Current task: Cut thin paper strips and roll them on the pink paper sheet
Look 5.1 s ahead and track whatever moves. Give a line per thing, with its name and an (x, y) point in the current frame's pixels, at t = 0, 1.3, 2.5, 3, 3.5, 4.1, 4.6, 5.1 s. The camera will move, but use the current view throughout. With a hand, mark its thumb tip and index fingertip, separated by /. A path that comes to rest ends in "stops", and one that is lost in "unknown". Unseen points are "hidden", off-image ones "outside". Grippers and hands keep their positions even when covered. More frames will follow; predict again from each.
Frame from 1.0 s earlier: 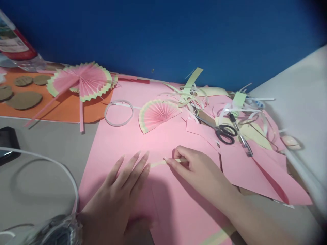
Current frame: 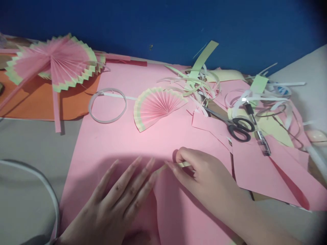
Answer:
thin pale yellow paper strip: (181, 165) (182, 170) (156, 227) (159, 215) (160, 214) (162, 236) (162, 222) (161, 210)
pink paper sheet with yellow-green border: (190, 212) (195, 223) outside outside stops
left hand: (151, 226)/(155, 178) outside/(154, 181) outside outside/(134, 242) outside/(134, 241) outside/(134, 241) outside/(134, 244) outside
right hand: (172, 161)/(184, 170) (179, 167)/(187, 177) (147, 231)/(156, 241) (154, 214)/(166, 228) (155, 210)/(169, 226) (151, 235)/outside (155, 219)/(165, 236) (153, 209)/(163, 223)

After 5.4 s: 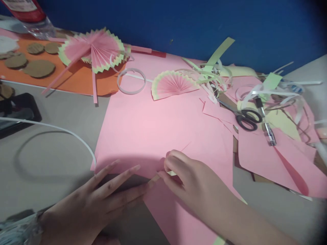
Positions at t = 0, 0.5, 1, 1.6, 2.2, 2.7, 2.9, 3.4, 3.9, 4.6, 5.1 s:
thin pale yellow paper strip: (171, 173) (171, 173) (170, 170) (159, 175) (159, 174) (159, 170) (159, 170) (160, 169) (168, 171) (183, 161) (180, 161)
left hand: (116, 224)/(146, 197) (113, 228)/(148, 195) (116, 228)/(149, 196) (117, 226)/(149, 195) (119, 226)/(149, 197) (136, 243)/(157, 189) (137, 241)/(157, 190) (134, 241)/(157, 189) (134, 240)/(157, 190) outside/(168, 192) (146, 242)/(162, 189)
right hand: (165, 169)/(174, 178) (164, 169)/(173, 178) (164, 170)/(171, 176) (164, 166)/(169, 169) (164, 166)/(169, 170) (165, 165)/(169, 171) (165, 165)/(169, 171) (163, 166)/(169, 171) (174, 159)/(179, 167) (178, 161)/(188, 171) (177, 160)/(182, 168)

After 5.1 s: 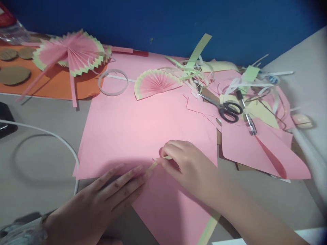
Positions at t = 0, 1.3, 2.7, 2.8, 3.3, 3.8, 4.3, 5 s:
thin pale yellow paper strip: (165, 158) (166, 158) (154, 165) (155, 165) (156, 165) (168, 158) (164, 157) (167, 155)
left hand: (133, 242)/(148, 188) outside/(153, 180) outside/(142, 202) (138, 235)/(149, 182) (146, 223)/(151, 173) (150, 213)/(157, 166) (148, 214)/(157, 166) (147, 216)/(156, 166)
right hand: (161, 157)/(167, 164) (160, 158)/(165, 164) (159, 157)/(165, 165) (159, 157)/(165, 165) (160, 157)/(166, 165) (167, 156)/(170, 165) (167, 154)/(170, 156) (173, 147)/(177, 154)

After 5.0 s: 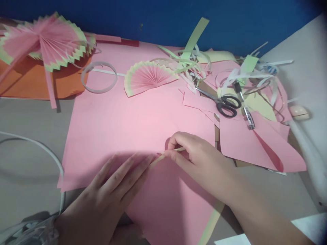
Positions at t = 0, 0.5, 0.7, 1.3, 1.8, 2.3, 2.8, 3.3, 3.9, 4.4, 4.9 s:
left hand: (143, 223)/(151, 170) (146, 224)/(152, 169) (146, 220)/(154, 171) (149, 227)/(157, 174) (148, 224)/(157, 174) (145, 222)/(155, 179) (145, 222)/(155, 178) unknown
right hand: (169, 148)/(174, 156) (164, 153)/(168, 161) (161, 158)/(168, 161) (158, 159)/(170, 160) (165, 154)/(170, 158) (169, 149)/(170, 154) (167, 149)/(171, 154) (166, 147)/(171, 153) (166, 148)/(170, 154) (168, 148)/(169, 153) (165, 152)/(168, 153)

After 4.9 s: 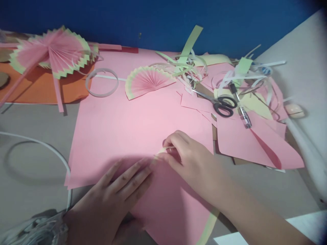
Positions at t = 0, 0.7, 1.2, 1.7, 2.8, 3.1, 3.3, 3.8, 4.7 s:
thin pale yellow paper strip: (160, 152) (161, 152) (161, 151) (162, 151) (151, 158) (150, 159) (151, 158) (152, 154) (152, 154)
left hand: (147, 218)/(155, 176) (146, 216)/(154, 176) (146, 216)/(155, 175) (148, 216)/(155, 175) (150, 227)/(159, 180) stops
right hand: (165, 151)/(168, 152) (174, 144)/(172, 145) (175, 138)/(175, 143) (173, 138)/(175, 144) (159, 150)/(159, 156) (158, 151)/(158, 156) (157, 151)/(157, 155) (155, 155)/(154, 142) (157, 147)/(155, 141)

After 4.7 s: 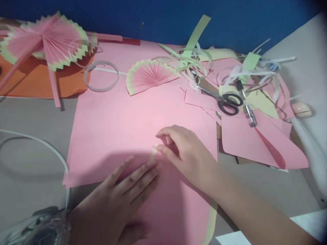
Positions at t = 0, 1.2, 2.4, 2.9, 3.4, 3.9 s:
thin pale yellow paper strip: (154, 152) (145, 159) (157, 151) (156, 151) (162, 139) (170, 113)
pink paper sheet with yellow-green border: (172, 199) (166, 200) (166, 197) (168, 196) (181, 174) (182, 155)
right hand: (159, 145)/(157, 139) (164, 154)/(155, 163) (184, 137)/(179, 128) (173, 149)/(169, 155) (208, 116)/(204, 122) (218, 104)/(209, 104)

